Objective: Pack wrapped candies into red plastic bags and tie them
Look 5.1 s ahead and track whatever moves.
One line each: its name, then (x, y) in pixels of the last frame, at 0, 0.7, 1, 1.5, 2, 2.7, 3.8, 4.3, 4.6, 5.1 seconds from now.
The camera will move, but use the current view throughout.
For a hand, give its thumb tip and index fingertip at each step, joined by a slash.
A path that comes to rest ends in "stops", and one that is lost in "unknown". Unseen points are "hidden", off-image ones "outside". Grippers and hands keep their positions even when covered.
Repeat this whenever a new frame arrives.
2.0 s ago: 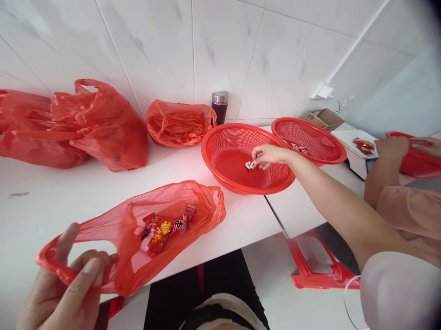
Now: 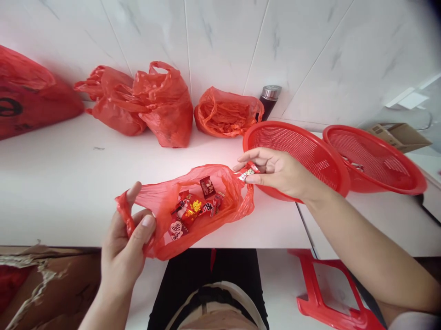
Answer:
red plastic bag: (193, 209) (182, 212) (188, 210) (199, 209) (209, 184) (179, 211) (192, 189) (195, 187) (198, 175) (200, 173)
small red and white candy: (246, 172) (205, 192) (205, 192) hidden hidden hidden hidden hidden hidden hidden
left hand: (154, 214)/(137, 186) (142, 218)/(131, 190) (120, 197)/(122, 175) (34, 93)/(64, 126) (101, 56)/(138, 69) (189, 121)/(185, 154) (145, 162)/(155, 174) (172, 163)/(175, 168) (179, 159)/(176, 165) (181, 156)/(180, 161)
right hand: (244, 180)/(238, 163) (231, 198)/(224, 177) (263, 175)/(255, 162) (281, 103)/(278, 88) (270, 105)/(260, 102) (205, 141)/(199, 142) (226, 156)/(220, 163) (216, 162)/(211, 165) (217, 158)/(215, 161) (219, 157)/(216, 159)

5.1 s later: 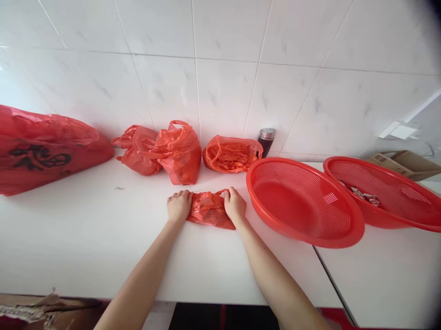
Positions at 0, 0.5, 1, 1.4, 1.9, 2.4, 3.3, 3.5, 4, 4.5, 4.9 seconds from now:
red plastic bag: (209, 209) (197, 224) (194, 227) (194, 225) (207, 206) (207, 208) (204, 214) (205, 214) (206, 217) (204, 214) (202, 209)
left hand: (191, 193)/(190, 197) (156, 194)/(157, 205) (145, 189)/(144, 200) (171, 188)/(175, 188) (205, 200)/(204, 203) (199, 195)/(198, 203) (197, 202)/(201, 199) (197, 202)/(201, 204) (198, 204)/(203, 206) (191, 190)/(196, 196) (180, 187)/(182, 192)
right hand: (226, 193)/(223, 194) (221, 201)/(221, 212) (212, 206)/(220, 212) (203, 219)/(201, 216) (217, 201)/(219, 188) (218, 197)/(218, 198) (211, 203)/(211, 199) (213, 204)/(213, 206) (214, 206)/(214, 208) (228, 190)/(223, 188) (236, 183)/(232, 185)

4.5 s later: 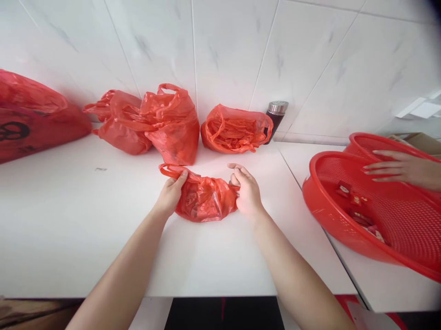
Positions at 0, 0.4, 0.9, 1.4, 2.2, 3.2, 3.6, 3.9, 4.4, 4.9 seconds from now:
red plastic bag: (205, 198) (202, 193) (210, 194) outside (12, 211) (30, 197) stops
red plastic bag: hidden hidden hidden hidden hidden (226, 135) (239, 179) (225, 216) (231, 224) (238, 257)
left hand: (189, 170)/(195, 177) (175, 166)/(177, 173) (215, 189)/(216, 190) outside outside (221, 163)/(229, 153) (230, 165)/(240, 163) (193, 213)/(196, 209) (203, 245)/(204, 213) (221, 262)/(233, 266)
right hand: (235, 169)/(228, 168) (248, 160)/(242, 163) (263, 157)/(260, 158) (232, 174)/(233, 171) (212, 187)/(211, 187) (232, 128)/(230, 136) (257, 161)/(245, 173) (285, 189)/(265, 186) (283, 216)/(275, 211) (247, 239)/(232, 237)

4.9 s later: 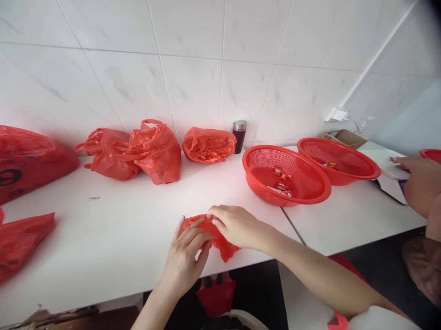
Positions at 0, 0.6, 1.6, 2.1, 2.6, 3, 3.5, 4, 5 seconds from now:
red plastic bag: (215, 237) (213, 241) (215, 226) (221, 234) (229, 242) (235, 250) (230, 247) (234, 246) (238, 248)
white packet with red characters: hidden hidden (275, 187) (256, 187) (255, 170) (220, 233) stops
red packet with white round emblem: hidden hidden (257, 176) (257, 176) (257, 176) (257, 176) (246, 181) (244, 188) (215, 218)
red plastic colander basket: (286, 175) (286, 175) (284, 173) (276, 175) stops
left hand: (204, 243)/(212, 244) (194, 263)/(202, 253) unknown
right hand: (217, 221)/(208, 224) (225, 216)/(219, 209) (278, 202)/(273, 196) (255, 196)/(254, 182) (252, 177)/(249, 171) (237, 210)/(227, 208) (249, 189)/(242, 181) (249, 184)/(240, 181) (215, 204)/(231, 213)

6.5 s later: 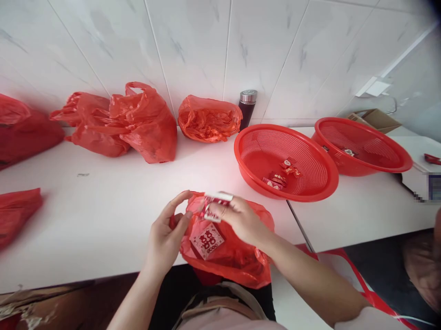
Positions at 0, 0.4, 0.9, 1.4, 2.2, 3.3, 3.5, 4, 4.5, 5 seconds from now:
red plastic bag: (231, 246) (216, 229) (213, 226) (214, 225) (208, 224) (213, 227) (215, 230) (219, 237) (214, 233) (207, 224)
red packet with white round emblem: (216, 207) (204, 224) (204, 224) (204, 224) (204, 224) (204, 224) (204, 224) hidden hidden hidden
red candy packet with heart: (274, 184) (274, 184) (271, 181) (245, 170) (217, 224) stops
dark red and gold candy packet: (278, 178) (278, 178) (274, 179) (267, 181) (232, 200) (224, 212) stops
bunch of small red-orange candies: (291, 169) (291, 169) (291, 169) (291, 169) (291, 169) (293, 171) (291, 163) (207, 207) (201, 216) (214, 216)
left hand: (195, 213)/(191, 195) (184, 219)/(176, 193) (184, 218)/(174, 194) (176, 217)/(165, 192) (170, 221)/(158, 195) (176, 219)/(166, 197) unknown
right hand: (208, 207)/(199, 206) (210, 206)/(203, 187) (273, 188)/(274, 182) (256, 165)/(262, 168) (233, 205)/(215, 179) (284, 157)/(282, 155) (280, 157)/(277, 154) (202, 218)/(206, 199) (201, 217)/(203, 206) (204, 225)/(204, 212)

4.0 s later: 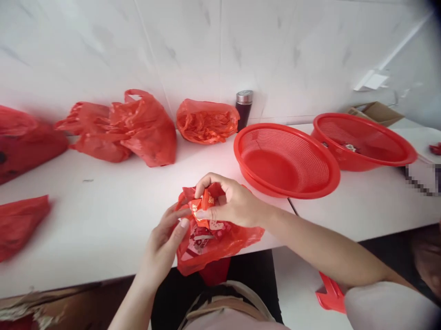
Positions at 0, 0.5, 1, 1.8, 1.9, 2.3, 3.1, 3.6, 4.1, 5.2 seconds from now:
red plastic bag: (217, 237) (213, 233) (206, 225) (206, 225) (205, 225) (212, 225) (210, 227) (199, 228) (167, 223) (192, 203)
bunch of small red-orange candies: (203, 207) (198, 217) (211, 216) (209, 217) (207, 217) (207, 216) (217, 209) (205, 214) hidden hidden
left hand: (187, 217)/(193, 210) (191, 228)/(197, 231) (181, 224)/(179, 206) (179, 226)/(183, 221) (180, 227)/(185, 224) (178, 228)/(186, 227) (171, 225)/(168, 212) (153, 234)/(148, 220) (34, 196)/(46, 188) (103, 148)/(102, 165)
right hand: (197, 218)/(201, 199) (198, 217)/(200, 207) (202, 225)/(202, 212) (212, 203)/(219, 208) (207, 209)/(217, 211) (209, 217)/(221, 217) (216, 206)/(212, 197) (241, 224)/(233, 204) (285, 159)/(291, 145) (249, 127)/(248, 111)

